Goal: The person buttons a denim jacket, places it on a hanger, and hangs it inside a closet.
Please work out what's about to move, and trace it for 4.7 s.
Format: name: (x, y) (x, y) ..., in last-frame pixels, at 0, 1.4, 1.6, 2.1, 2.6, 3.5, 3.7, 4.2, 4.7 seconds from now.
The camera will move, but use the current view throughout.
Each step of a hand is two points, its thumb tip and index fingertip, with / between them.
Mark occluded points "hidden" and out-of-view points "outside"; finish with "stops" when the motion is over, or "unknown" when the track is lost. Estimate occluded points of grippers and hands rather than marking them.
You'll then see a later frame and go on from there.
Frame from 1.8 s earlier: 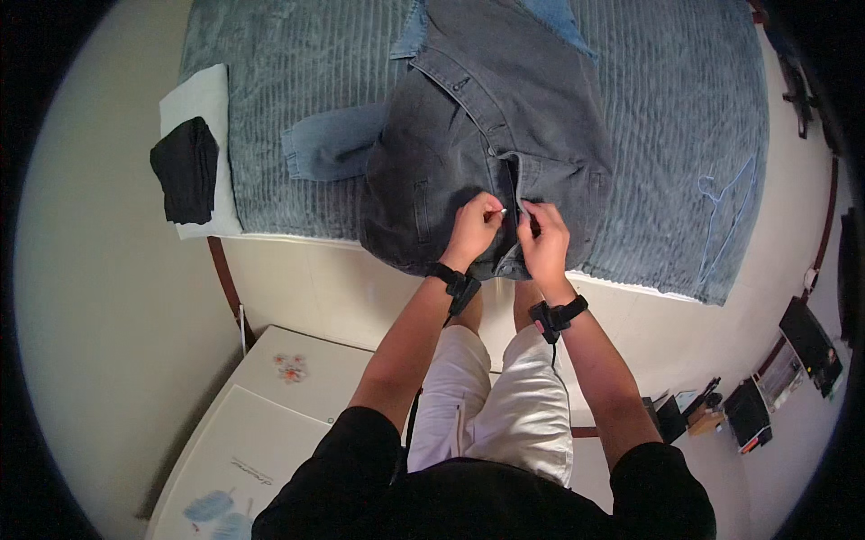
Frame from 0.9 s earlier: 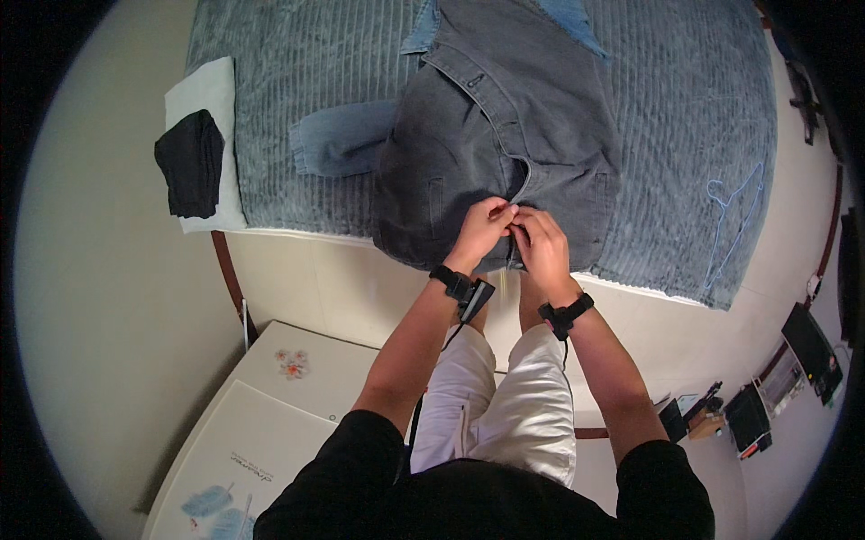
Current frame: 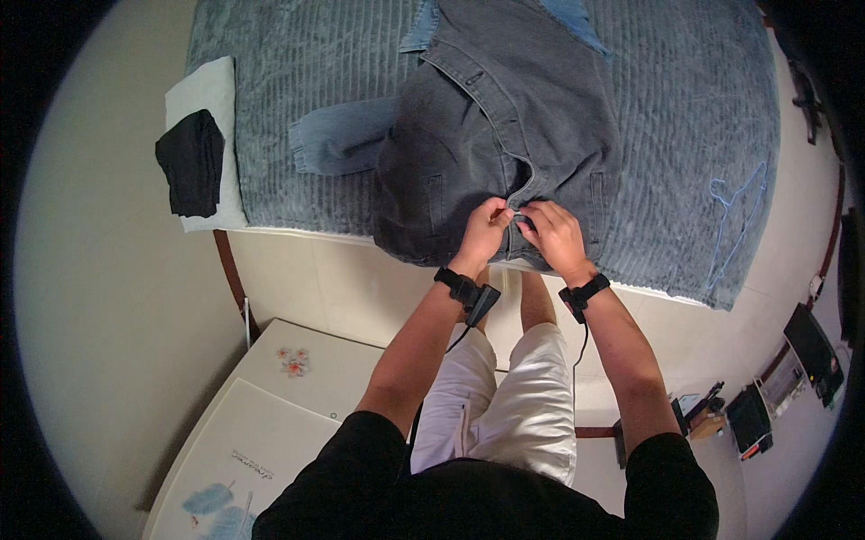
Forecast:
left hand: (510, 206)/(512, 207) (519, 216)/(520, 202) (522, 221)/(524, 201) (516, 213)/(520, 198) (510, 212)/(507, 200) (509, 171)/(495, 158) (511, 184)/(504, 169) (516, 192)/(515, 182) (515, 187)/(510, 182)
right hand: (523, 221)/(527, 208) (534, 219)/(529, 207) (538, 212)/(536, 202) (536, 215)/(535, 205) (543, 215)/(542, 205) (562, 179)/(565, 181) (538, 185)/(545, 183) (533, 199)/(534, 183) (534, 199)/(531, 185)

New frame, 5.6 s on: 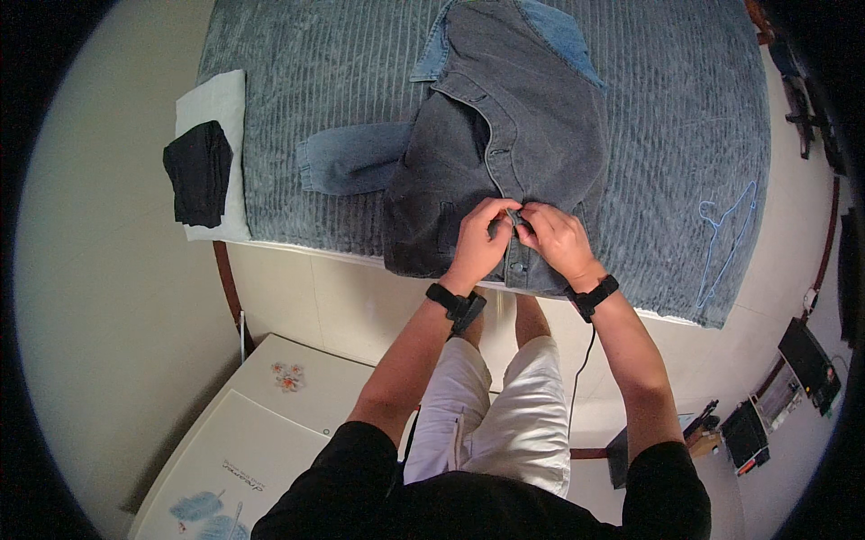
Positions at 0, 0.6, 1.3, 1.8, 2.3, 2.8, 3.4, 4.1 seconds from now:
left hand: (508, 215)/(512, 198) (515, 220)/(516, 209) (523, 216)/(524, 204) (492, 200)/(500, 183) (483, 171)/(491, 156) (496, 157)/(488, 143) (506, 171)/(496, 159) (510, 170)/(514, 155)
right hand: (521, 223)/(528, 213) (525, 221)/(533, 207) (536, 220)/(539, 209) (546, 211)/(543, 202) (508, 165)/(529, 147) (556, 134)/(562, 133) (546, 157)/(554, 154) (532, 161)/(531, 145)

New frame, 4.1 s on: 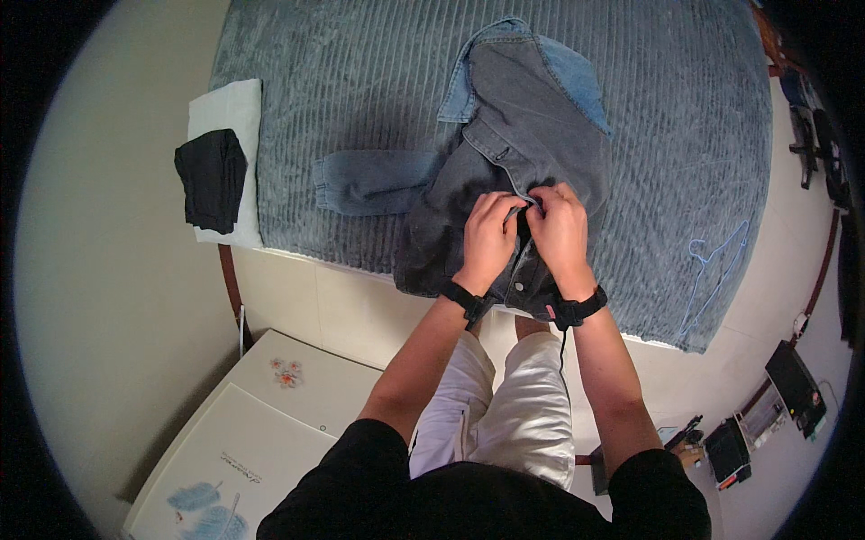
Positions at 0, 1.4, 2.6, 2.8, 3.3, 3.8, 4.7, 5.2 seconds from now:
left hand: (514, 210)/(519, 198) (511, 198)/(507, 195) (518, 206)/(518, 198) (488, 190)/(485, 178) (494, 167)/(496, 148) (518, 159)/(505, 145) (513, 177)/(511, 161) (527, 173)/(522, 159)
right hand: (535, 203)/(536, 188) (525, 215)/(528, 206) (548, 212)/(539, 201) (533, 178)/(534, 167) (524, 154)/(533, 138) (536, 141)/(547, 134) (535, 164)/(535, 155) (544, 181)/(548, 166)

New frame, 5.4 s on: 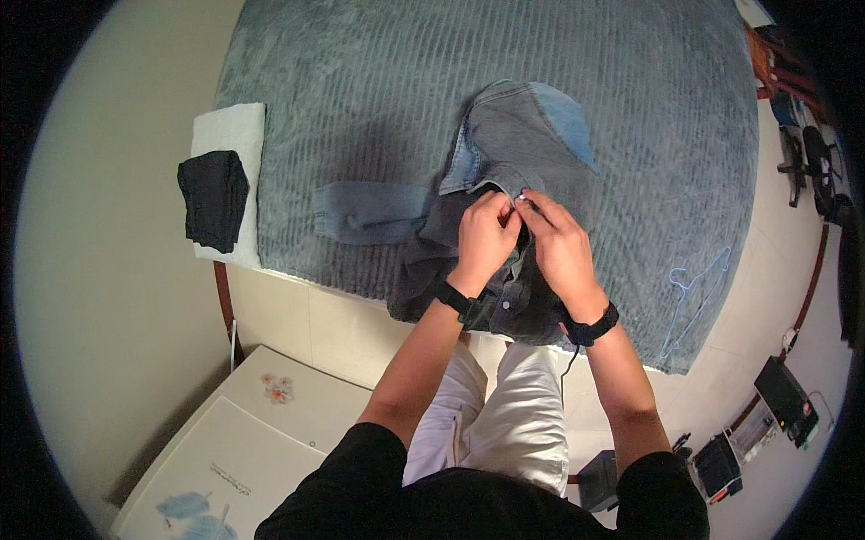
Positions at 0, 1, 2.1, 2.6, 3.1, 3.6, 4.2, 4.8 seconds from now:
light blue clothes hanger: (692, 304) (692, 304) (685, 295) (657, 247) (600, 220) (496, 201) (558, 259) (512, 167)
left hand: (513, 210)/(506, 207) (522, 187)/(523, 197) (628, 269)/(625, 264) (611, 266)/(611, 239) (522, 243)/(532, 234) (488, 221)/(450, 167) (531, 234)/(536, 226) (486, 201)/(482, 179)
right hand: (535, 222)/(523, 198) (534, 203)/(532, 195) (661, 295)/(678, 292) (627, 248)/(630, 242) (617, 221)/(648, 179) (541, 241)/(531, 231) (555, 244)/(574, 212) (516, 187)/(542, 159)

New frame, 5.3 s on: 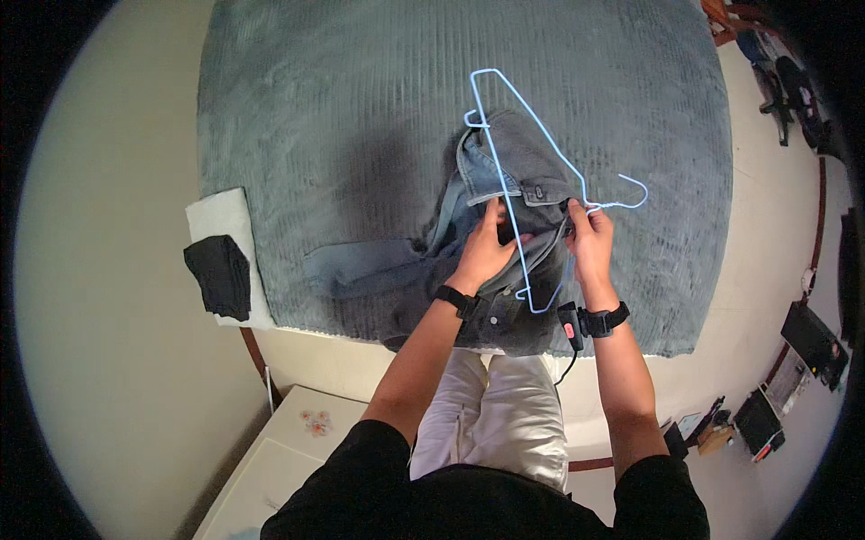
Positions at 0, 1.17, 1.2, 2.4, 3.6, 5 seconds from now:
gray and blue denim jacket: (493, 250) (521, 255) (524, 258) (508, 265) (497, 255) (481, 238)
light blue clothes hanger: (543, 196) (680, 249) (680, 249) (558, 231) (507, 214) (445, 141)
left hand: (525, 233)/(495, 189) (591, 252)/(601, 217) (597, 255)/(615, 222) (503, 261)/(504, 226) (440, 228)/(423, 242) (423, 192)/(407, 173)
right hand: (571, 197)/(570, 208) (675, 270)/(662, 275) (679, 274)/(665, 284) (523, 228)/(527, 228) (599, 189)/(597, 192) (496, 180)/(501, 146)

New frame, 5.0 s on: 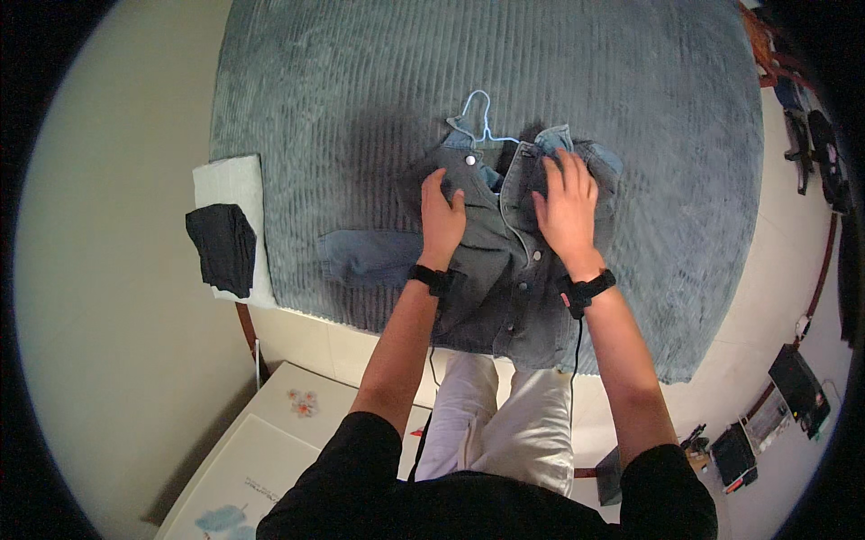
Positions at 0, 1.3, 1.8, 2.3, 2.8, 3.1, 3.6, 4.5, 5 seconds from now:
light blue clothes hanger: (489, 138) (500, 144) (505, 139) (501, 142) (499, 143) (499, 143) (502, 145) (505, 147) (501, 183)
left hand: (458, 187)/(443, 164) (500, 178)/(493, 168) (501, 178)/(498, 174) (497, 183)/(492, 176) (497, 184)/(494, 181) (496, 184)/(494, 180) (497, 188)/(494, 183) (499, 193)/(496, 183) (498, 228)/(491, 224)
right hand: (539, 189)/(552, 154) (521, 193)/(514, 156) (509, 183)/(508, 165) (507, 189)/(513, 178) (506, 191)/(507, 178) (506, 191)/(505, 176) (507, 193)/(513, 183) (536, 193)/(527, 178) (511, 191)/(509, 189)

